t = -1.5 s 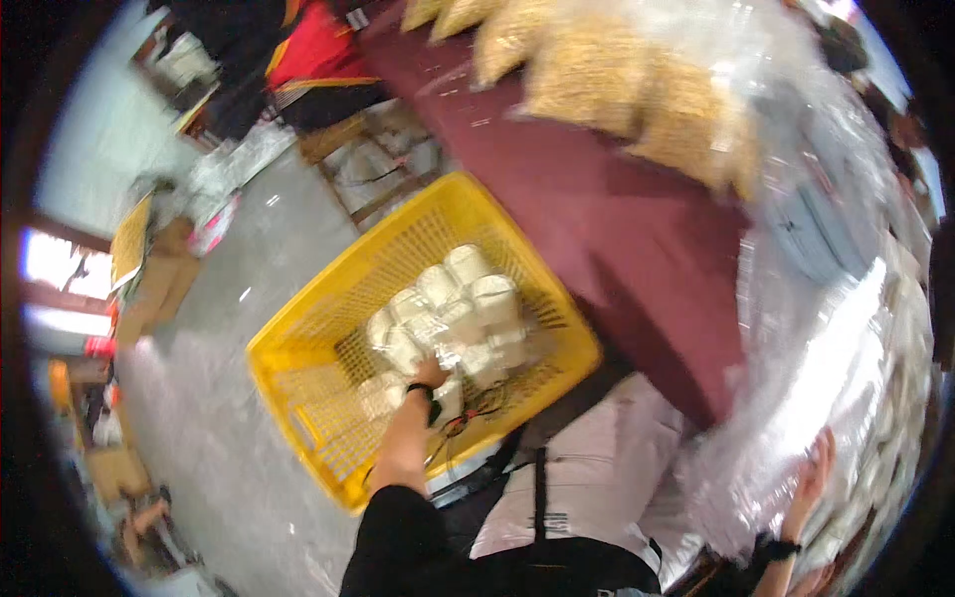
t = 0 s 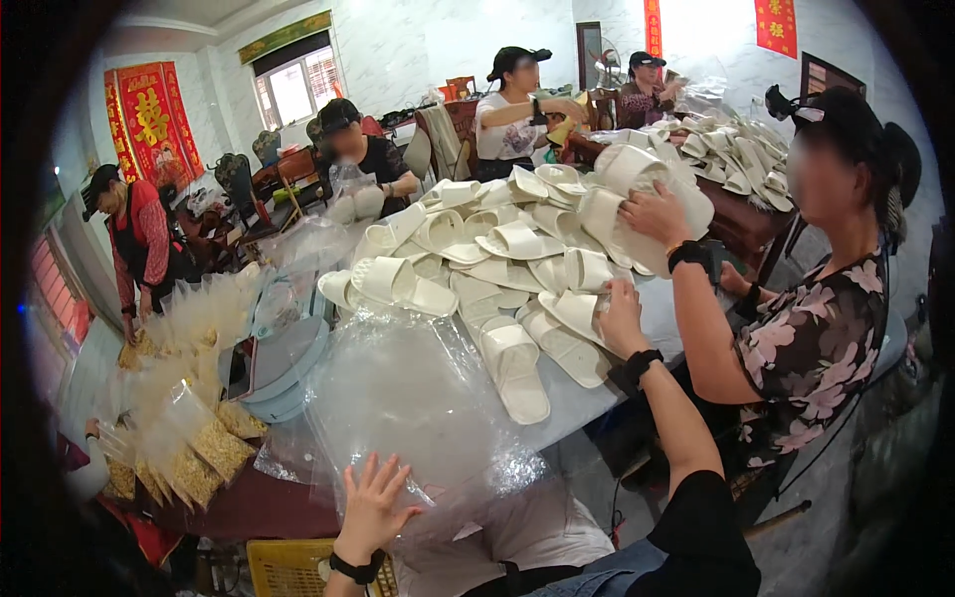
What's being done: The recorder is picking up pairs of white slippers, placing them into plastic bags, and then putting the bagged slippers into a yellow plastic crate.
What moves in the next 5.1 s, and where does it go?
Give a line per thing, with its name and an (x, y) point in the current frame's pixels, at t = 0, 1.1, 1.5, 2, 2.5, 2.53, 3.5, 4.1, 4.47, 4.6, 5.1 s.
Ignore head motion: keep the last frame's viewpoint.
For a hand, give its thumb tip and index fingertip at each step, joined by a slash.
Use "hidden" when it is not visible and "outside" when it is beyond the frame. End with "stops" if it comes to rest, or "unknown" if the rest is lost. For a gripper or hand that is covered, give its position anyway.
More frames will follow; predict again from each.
pair of white slippers: (585, 298) (508, 362) (499, 373) (492, 380) (549, 344) (557, 349) (540, 440) (494, 482) (486, 467) (486, 458) (467, 455)
left hand: (423, 510)/(408, 470) (443, 488)/(434, 456) (428, 503)/(434, 478) (438, 521)/(433, 494) (445, 518)/(431, 477) (449, 517)/(433, 476) (388, 450)/(393, 450) (375, 452)/(372, 435) (415, 458)/(412, 440) (428, 462)/(425, 443) (414, 460)/(413, 439)
right hand: (605, 306)/(607, 289) (529, 364)/(520, 347) (510, 374)/(510, 372) (522, 394)/(519, 392) (573, 370)/(560, 350) (583, 372)/(570, 352) (578, 459)/(557, 426) (548, 500)/(531, 488) (520, 491)/(512, 480) (509, 481)/(498, 468) (490, 476)/(479, 467)

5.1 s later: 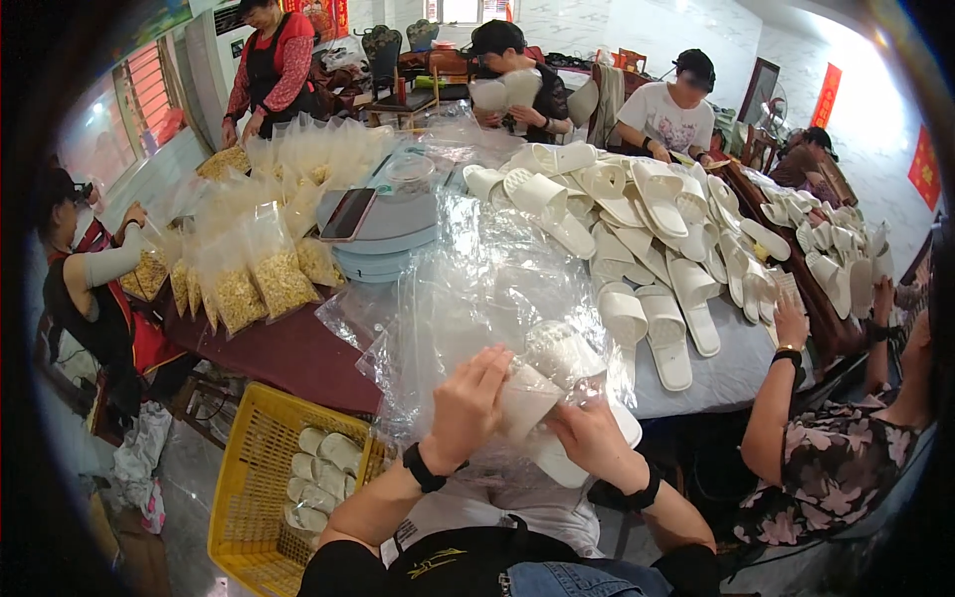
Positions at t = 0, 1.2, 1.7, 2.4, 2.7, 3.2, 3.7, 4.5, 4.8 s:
pair of white slippers: (558, 394) (497, 293) (499, 299) (499, 299) (499, 299) (499, 299) (492, 301) (488, 295) (485, 293)
clear plastic bag: (507, 340) (484, 332) (495, 347) (499, 338) (503, 337) (497, 334) (494, 325) (491, 303) (489, 298)
left hand: (495, 377)/(508, 356) (531, 434)/(542, 405) (460, 399)/(439, 381) (457, 384)/(436, 353) (471, 380)/(465, 377) (453, 375)/(454, 364) (448, 365)/(455, 339) (431, 361)/(423, 316) (402, 343)/(412, 330)
right hand: (552, 424)/(548, 410) (505, 312)/(497, 292) (597, 377)/(573, 359) (577, 358)/(587, 299) (596, 317)/(616, 281) (584, 355)/(593, 318) (572, 364)/(568, 360) (572, 350)/(569, 302) (576, 327)/(572, 320)

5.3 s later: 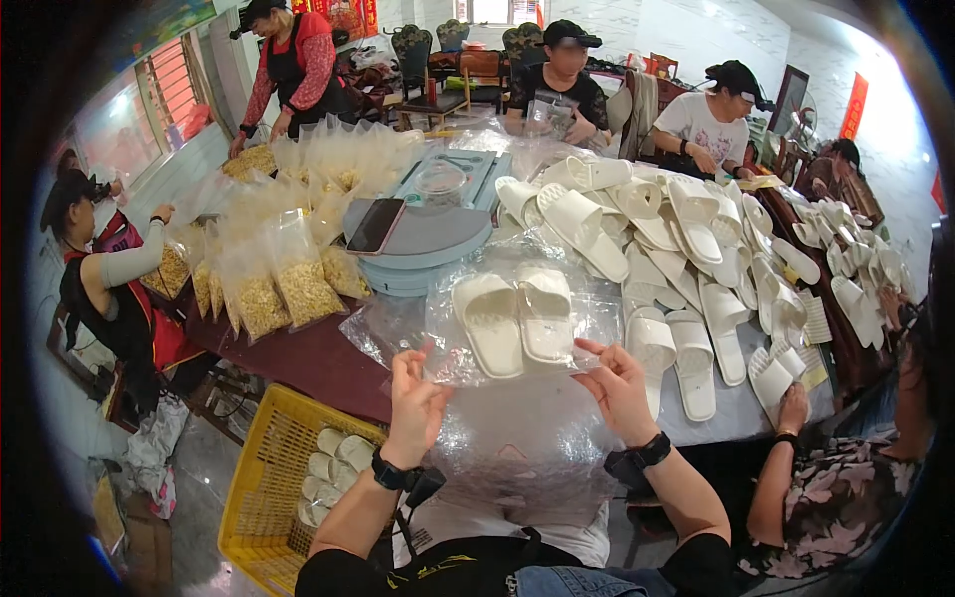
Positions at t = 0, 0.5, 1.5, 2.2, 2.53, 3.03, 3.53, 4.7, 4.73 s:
pair of white slippers: (515, 319) (510, 321) (420, 354) (285, 509) (317, 532) (315, 544) (303, 496) hidden hidden
clear plastic bag: (515, 324) (509, 325) (411, 353) (287, 514) (317, 535) (316, 545) (303, 496) hidden hidden
left hand: (433, 382)/(427, 371) (418, 364)/(453, 349) (433, 408)/(417, 373) (303, 530)/(298, 524) (327, 550)/(320, 550) (324, 555)/(335, 555) (306, 482)/(298, 473) (511, 455)/(556, 424) (515, 458)/(558, 424)
right hand: (591, 365)/(601, 371) (580, 368)/(589, 371) (585, 404)/(575, 357) (620, 341)/(608, 320) (615, 358)/(591, 320) (621, 355)/(603, 322) (594, 378)/(580, 347) (654, 365)/(651, 353) (656, 366)/(654, 357)

